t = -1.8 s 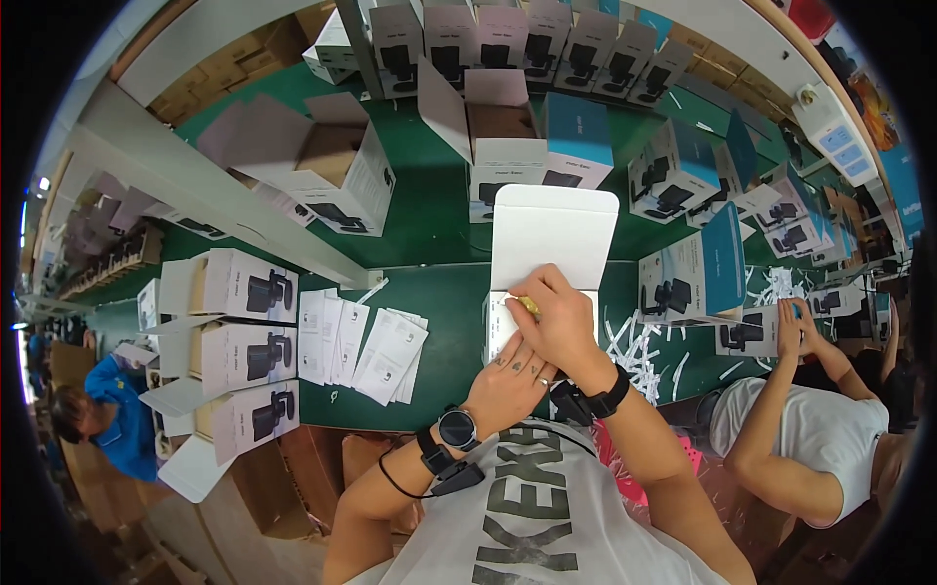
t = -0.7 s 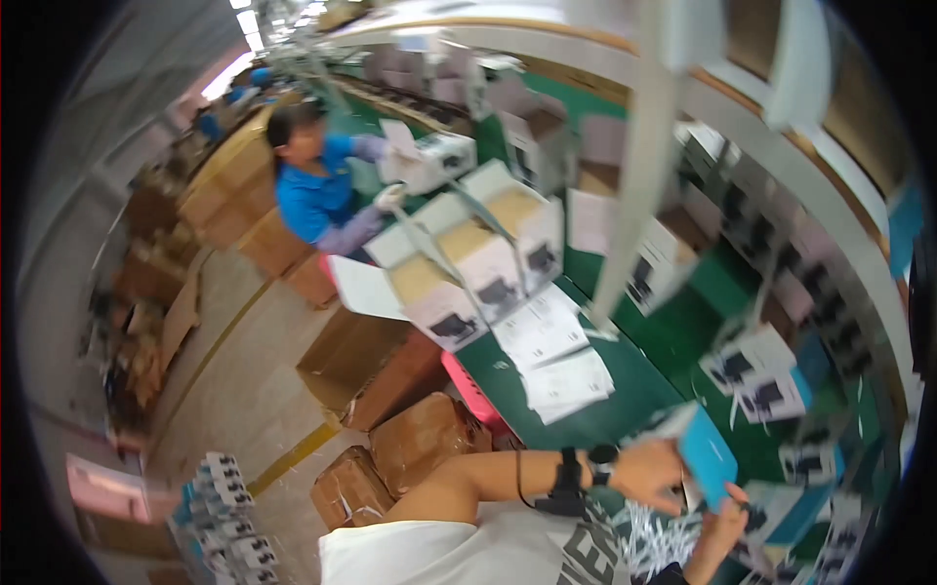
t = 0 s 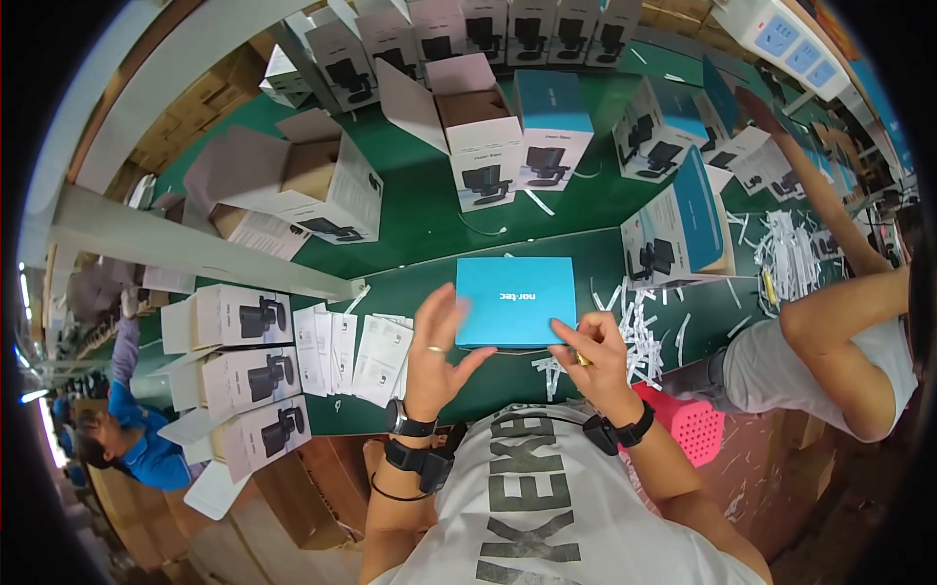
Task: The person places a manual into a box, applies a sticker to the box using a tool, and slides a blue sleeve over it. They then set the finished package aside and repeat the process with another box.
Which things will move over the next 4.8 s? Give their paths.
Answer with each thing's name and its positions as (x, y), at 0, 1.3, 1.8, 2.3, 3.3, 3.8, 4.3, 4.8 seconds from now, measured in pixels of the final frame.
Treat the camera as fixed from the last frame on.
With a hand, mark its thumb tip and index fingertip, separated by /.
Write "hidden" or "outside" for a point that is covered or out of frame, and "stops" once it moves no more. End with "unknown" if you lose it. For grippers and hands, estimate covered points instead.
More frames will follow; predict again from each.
white product box with blue lid: (514, 303) (529, 291) (402, 146) (454, 138) stops
white product box with blue lid: (676, 234) (676, 234) (676, 234) (683, 230) (525, 295) (527, 297) (527, 297) (520, 287)
small yellow knife: (580, 357) hidden hidden hidden hidden (617, 380) (605, 352) (590, 320)
folded white paper manual: (381, 360) (381, 360) (381, 360) (381, 360) (365, 348) (360, 355) hidden hidden
left hand: (488, 348)/(465, 301) (498, 339)/(511, 274) (417, 151)/(378, 138) (521, 274)/(503, 229) (387, 364)/(356, 349) (324, 339)/(318, 305) (492, 341)/(478, 266) (530, 375)/(552, 307)
right hand: (551, 356)/(556, 325) (581, 323)/(579, 306) (631, 338)/(623, 339) (717, 245)/(708, 247) (582, 343)/(588, 323) (596, 381)/(590, 376) (587, 387)/(576, 387) (564, 323)/(573, 307)

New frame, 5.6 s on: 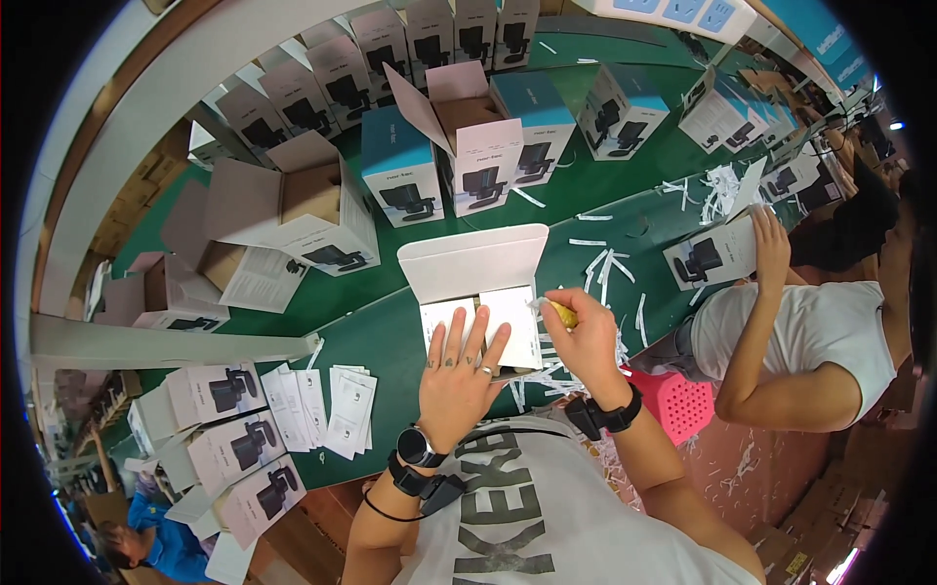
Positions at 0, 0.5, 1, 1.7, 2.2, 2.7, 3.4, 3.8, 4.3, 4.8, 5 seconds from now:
white product box with blue lid: (480, 309) (485, 311) (486, 311) (488, 300) (451, 296) (437, 326) (399, 384) (382, 414) (361, 422) (330, 431) (339, 426)
small yellow knife: (561, 313) (573, 330) (584, 346) (474, 310) (432, 320) (572, 280) (508, 378) (475, 381) (434, 383) (395, 384) (386, 392)

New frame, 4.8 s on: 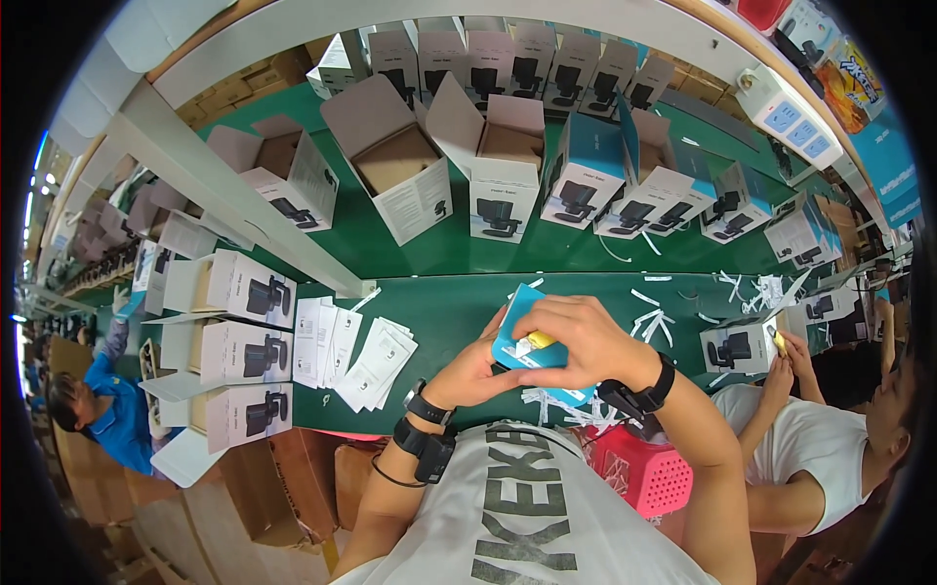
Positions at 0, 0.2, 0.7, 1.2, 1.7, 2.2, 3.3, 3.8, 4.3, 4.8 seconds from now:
white product box with blue lid: (542, 345) (542, 346) (539, 338) (537, 328) (520, 323) (514, 329) (370, 209) stops
white product box with blue lid: (504, 168) (504, 168) (504, 168) (504, 168) (504, 168) (504, 168) (504, 167) (523, 332) (505, 313) (527, 318)
small yellow knife: (537, 341) (520, 345) (631, 404) (569, 403) (541, 408) (555, 399) (550, 384) hidden hidden hidden
left hand: (529, 381)/(540, 358) (526, 383)/(536, 357) (517, 381)/(523, 340) (494, 381)/(503, 346) (511, 391)/(543, 348) (493, 380)/(522, 318) (495, 183)/(506, 157) (470, 386)/(458, 333) (477, 346)/(460, 313) (467, 353)/(459, 308)
right hand: (530, 361)/(526, 344) (512, 357)/(513, 341) (605, 405)/(615, 370) (555, 388)/(565, 365) (527, 388)/(536, 371) (539, 382)/(544, 367) (538, 379)/(532, 375) (563, 348)/(580, 324) (529, 346)/(549, 328) (552, 350)/(569, 331)

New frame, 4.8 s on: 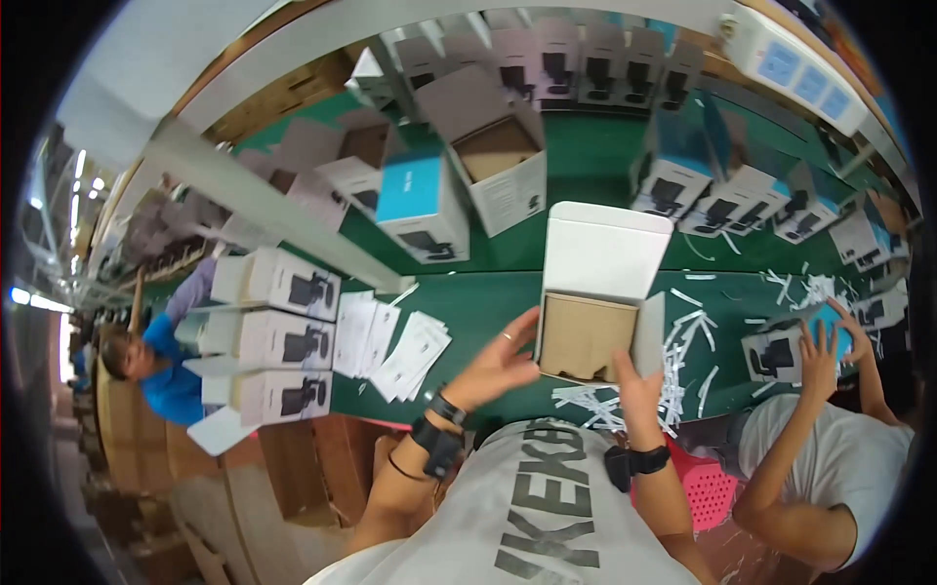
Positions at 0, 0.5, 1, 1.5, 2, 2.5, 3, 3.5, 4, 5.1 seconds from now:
white product box with blue lid: (593, 319) (563, 320) (578, 320) (578, 320) (557, 322) (553, 324) (548, 319) (539, 318) (533, 321) (521, 317)
small yellow knife: hidden (614, 355) (630, 410) (648, 399) (631, 355) (620, 360) (628, 348) (616, 351) hidden (599, 341)
folded white paper manual: (410, 355) (401, 343) (428, 392) hidden hidden hidden hidden hidden hidden hidden
left hand: (531, 355)/(521, 310) (405, 362)/(393, 348) (416, 412)/(322, 329) (534, 384)/(519, 300) (520, 349)/(507, 318) (520, 357)/(495, 316) (558, 393)/(578, 334) (548, 394)/(569, 336) (542, 393)/(553, 341) (530, 396)/(544, 341)
right hand: (616, 350)/(631, 332) (584, 355)/(611, 326) (607, 414)/(608, 394) (628, 402)/(627, 387) (600, 356)/(615, 331) (582, 357)/(605, 335) (618, 340)/(624, 331) (602, 344)/(609, 337) (615, 372)/(627, 367) (573, 335)/(585, 328)

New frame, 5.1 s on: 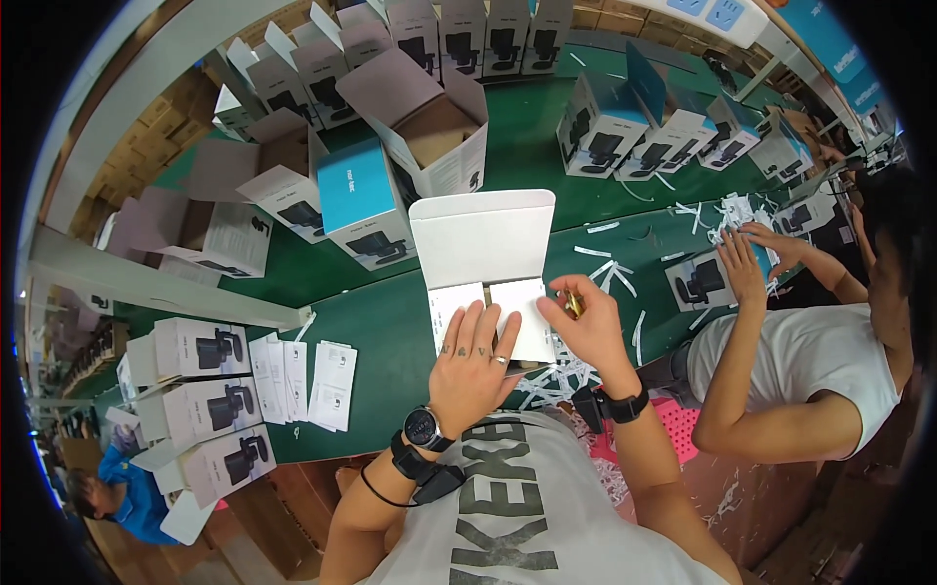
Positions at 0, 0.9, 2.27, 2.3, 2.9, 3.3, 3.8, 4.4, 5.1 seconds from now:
white product box with blue lid: (488, 297) (478, 287) (463, 290) (463, 290) (443, 308) (441, 344) (443, 339) (433, 327) (434, 319)
small yellow knife: (572, 304) (446, 296) (421, 308) (419, 307) (541, 286) (528, 389) hidden hidden hidden
left hand: (515, 378)/(519, 315) (491, 379)/(497, 343) (477, 406)/(482, 358) (476, 405)/(482, 357) (467, 393)/(471, 345) (438, 404)/(436, 365) (431, 388)/(426, 354) (456, 382)/(465, 329) (436, 368)/(430, 293)
right hand: (545, 304)/(555, 295) (455, 298)/(448, 287) (410, 323)/(415, 306) (410, 323)/(414, 306) (522, 242)/(504, 234) (489, 389)/(493, 360) (490, 387)/(495, 365) (471, 378)/(465, 361) (472, 355)/(470, 345)

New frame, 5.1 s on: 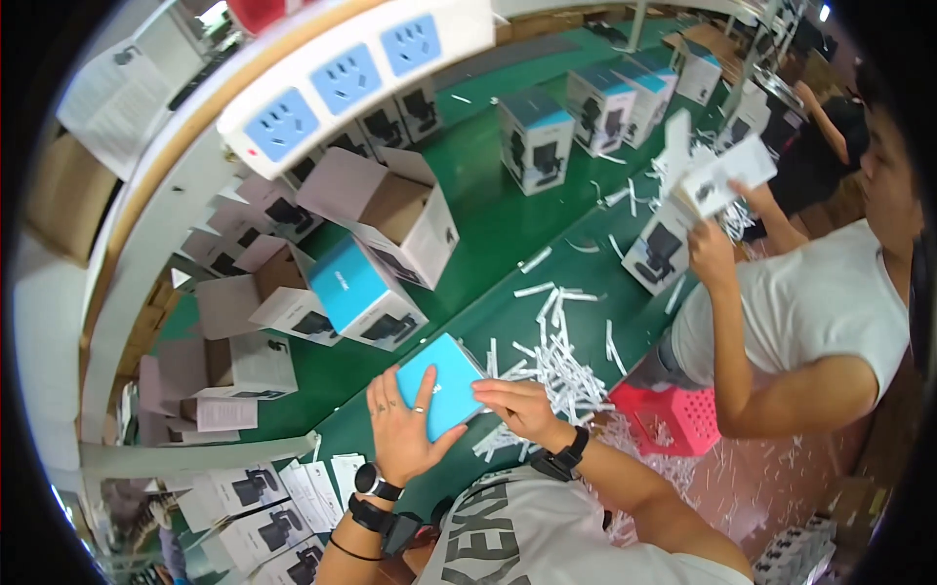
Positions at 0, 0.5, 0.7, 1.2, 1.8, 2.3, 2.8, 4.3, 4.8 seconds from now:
white product box with blue lid: (439, 386) (475, 235) (464, 199) (483, 205) stops
white product box with blue lid: (286, 297) (286, 297) (286, 297) (300, 299) (370, 452) (406, 396) (443, 402) (420, 415) (419, 416)
small yellow knife: hidden (583, 392) (597, 404) (534, 422) (426, 443) hidden hidden (497, 402) (499, 403)
left hand: (457, 426)/(428, 367) (497, 254)/(470, 214) (488, 234)/(478, 205) (276, 326)/(279, 316) (390, 507)/(353, 479) (405, 452)/(371, 425) (366, 500)/(332, 496) (473, 471)/(447, 419) (472, 474)/(447, 419)
right hand: (484, 404)/(478, 396) (566, 380)/(561, 370) (583, 398)/(579, 392) (564, 399)/(555, 396) (420, 467)/(397, 406) (457, 413)/(458, 384) (485, 422)/(483, 393) (486, 405)/(487, 392) (486, 406)/(487, 396)

